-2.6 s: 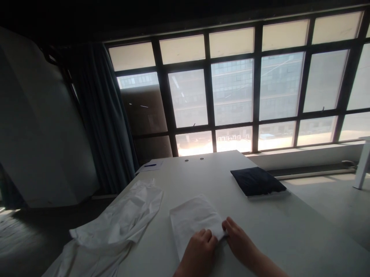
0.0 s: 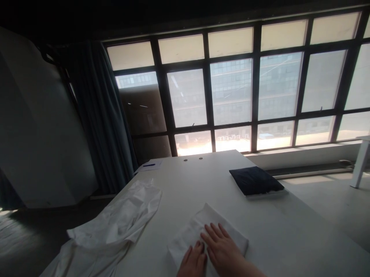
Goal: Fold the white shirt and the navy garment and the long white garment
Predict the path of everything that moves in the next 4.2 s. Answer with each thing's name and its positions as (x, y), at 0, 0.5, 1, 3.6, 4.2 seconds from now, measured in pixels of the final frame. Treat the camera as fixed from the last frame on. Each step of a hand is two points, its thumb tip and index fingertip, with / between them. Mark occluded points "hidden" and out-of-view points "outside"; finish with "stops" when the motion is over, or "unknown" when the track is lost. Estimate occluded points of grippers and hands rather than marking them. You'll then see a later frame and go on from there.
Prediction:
folded white shirt: (207, 242) (209, 245) (208, 252) (208, 238) (212, 243)
left hand: (202, 263)/(206, 247) (202, 273)/(201, 240) (178, 223)/(179, 226) (188, 273)/(193, 257) (174, 223)/(174, 233)
right hand: (208, 251)/(201, 234) (222, 233)/(222, 223) (227, 214)/(231, 223) (250, 265)/(231, 250) (240, 216)/(239, 222)

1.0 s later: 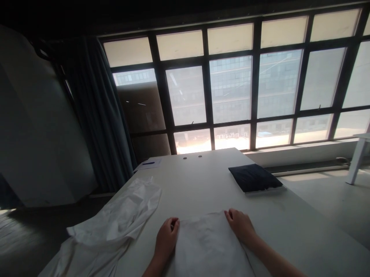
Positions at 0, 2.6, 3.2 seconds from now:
folded white shirt: (207, 247) (207, 233) (211, 239)
left hand: (177, 220)/(178, 223) (188, 268)/(192, 252) (174, 220)/(173, 230)
right hand: (226, 211)/(230, 219) (248, 259)/(230, 244) (238, 212)/(238, 218)

